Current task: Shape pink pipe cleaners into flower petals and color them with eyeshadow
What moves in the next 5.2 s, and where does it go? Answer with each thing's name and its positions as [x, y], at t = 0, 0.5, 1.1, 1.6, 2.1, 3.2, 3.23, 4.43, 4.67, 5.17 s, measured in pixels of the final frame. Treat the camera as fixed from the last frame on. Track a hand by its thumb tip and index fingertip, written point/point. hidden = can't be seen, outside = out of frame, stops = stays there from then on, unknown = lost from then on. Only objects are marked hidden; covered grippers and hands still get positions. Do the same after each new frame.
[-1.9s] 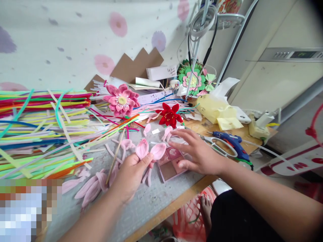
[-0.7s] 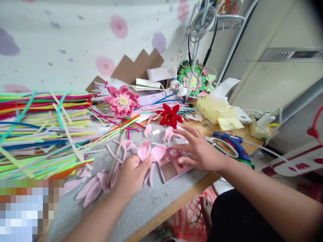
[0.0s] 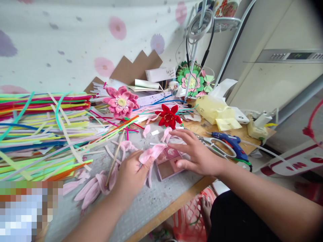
pair of pink pipe cleaner petals: [152, 153] [153, 161] [153, 166] [149, 160] [151, 163] [137, 146] [137, 146] [149, 156] [144, 152] [144, 154]
left hand: [153, 156]/[152, 164] [152, 159]/[154, 168] [149, 164]/[154, 158] [145, 160]/[152, 155] [147, 163]/[153, 156] [142, 148]/[141, 148] [141, 147]/[140, 148] [147, 150]/[146, 158] [148, 152]/[148, 158] [148, 155]/[148, 159]
right hand: [176, 171]/[168, 149] [173, 179]/[164, 150] [176, 187]/[162, 155] [177, 171]/[170, 159] [182, 182]/[167, 150] [177, 170]/[170, 158] [177, 171]/[170, 159] [162, 191]/[151, 152] [171, 177]/[160, 142] [177, 172]/[163, 148]

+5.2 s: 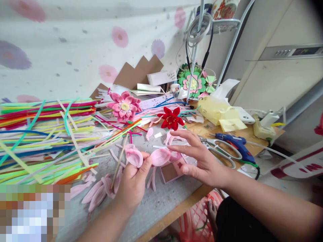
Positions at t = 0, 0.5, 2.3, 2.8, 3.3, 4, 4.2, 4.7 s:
right hand: [180, 175]/[166, 151] [177, 165]/[167, 149] [175, 175]/[169, 157] [176, 177]/[169, 154] [179, 147]/[175, 134] [170, 142]/[163, 137] [165, 139]/[160, 136] [165, 139]/[165, 139]

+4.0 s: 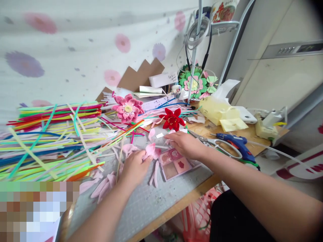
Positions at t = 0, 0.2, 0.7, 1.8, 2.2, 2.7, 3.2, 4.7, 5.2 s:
pair of pink pipe cleaner petals: [151, 151] [151, 152] [151, 153] [157, 151] [159, 153] [158, 153] [151, 149] [154, 155] hidden
pink pipe cleaner petal: [151, 134] [151, 134] [151, 134] [151, 134] [151, 134] [151, 134] [151, 134] hidden [160, 139]
left hand: [150, 156]/[146, 164] [148, 158]/[145, 161] [146, 154]/[143, 160] [156, 156]/[156, 149] [157, 157]/[157, 150] [156, 156]/[157, 150] [148, 151]/[149, 148] [153, 145]/[160, 142] [161, 146]/[162, 143]
right hand: [171, 141]/[165, 137] [166, 139]/[162, 136] [166, 139]/[166, 139] [177, 171]/[172, 155] [171, 172]/[162, 151] [170, 166]/[164, 144] [179, 168]/[172, 158] [186, 145]/[176, 136] [181, 151]/[170, 133]

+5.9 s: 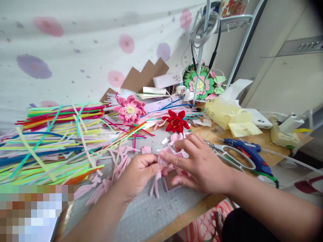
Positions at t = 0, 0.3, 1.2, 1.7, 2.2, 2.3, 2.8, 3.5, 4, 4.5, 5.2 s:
pink pipe cleaner petal: [164, 159] [166, 163] [160, 150] [162, 154] [165, 160] [165, 156] [162, 153] [162, 156] [161, 160] [162, 155] [160, 151]
left hand: [164, 164]/[166, 173] [167, 166]/[169, 175] [155, 150]/[155, 157] [159, 153]/[157, 156] [164, 157]/[161, 164] [162, 156]/[159, 162] [162, 155]/[160, 152] [159, 157]/[157, 167] [160, 159]/[159, 166] [157, 155]/[155, 167] [156, 153]/[153, 164]
right hand: [173, 182]/[160, 152] [175, 182]/[165, 152] [182, 181]/[176, 164] [175, 186]/[163, 150] [174, 181]/[166, 150] [178, 173]/[172, 147] [181, 185]/[182, 171] [171, 178]/[164, 152] [168, 181]/[165, 151] [173, 183]/[163, 154] [182, 183]/[180, 170]

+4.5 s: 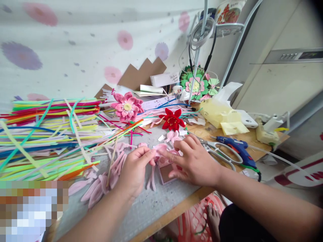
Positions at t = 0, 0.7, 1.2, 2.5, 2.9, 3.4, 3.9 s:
pink pipe cleaner petal: [160, 149] [157, 146] [159, 148] [153, 156] [153, 156] [153, 156] hidden
pink pipe cleaner petal: [170, 136] [170, 136] [170, 136] [170, 136] [169, 135] [160, 139] [161, 145]
left hand: [155, 150]/[153, 161] [154, 148]/[150, 159] [155, 149]/[153, 160] [158, 140]/[158, 138] [166, 136]/[166, 138] [155, 146]/[153, 142] [156, 149]/[156, 147]
right hand: [170, 176]/[160, 149] [178, 176]/[176, 165] [171, 170]/[162, 147] [187, 142]/[181, 137] [185, 169]/[177, 161] [178, 176]/[174, 161] [174, 157]/[164, 142]

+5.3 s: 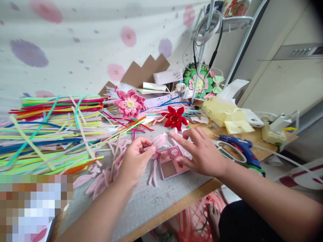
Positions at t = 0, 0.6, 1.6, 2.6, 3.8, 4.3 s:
pink pipe cleaner petal: [159, 141] [163, 146] [162, 147] [162, 143] hidden [157, 154]
pink pipe cleaner petal: [175, 134] [175, 134] [175, 134] [175, 134] [174, 134] [157, 146]
left hand: [156, 147]/[152, 145] [157, 150]/[156, 151] [155, 149]/[155, 151] [158, 148]/[154, 150] [174, 135]/[173, 135] [159, 146]/[154, 144]
right hand: [176, 159]/[170, 137] [169, 168]/[164, 142] [167, 171]/[162, 144] [173, 164]/[166, 139] [184, 165]/[177, 157] [180, 169]/[175, 157]

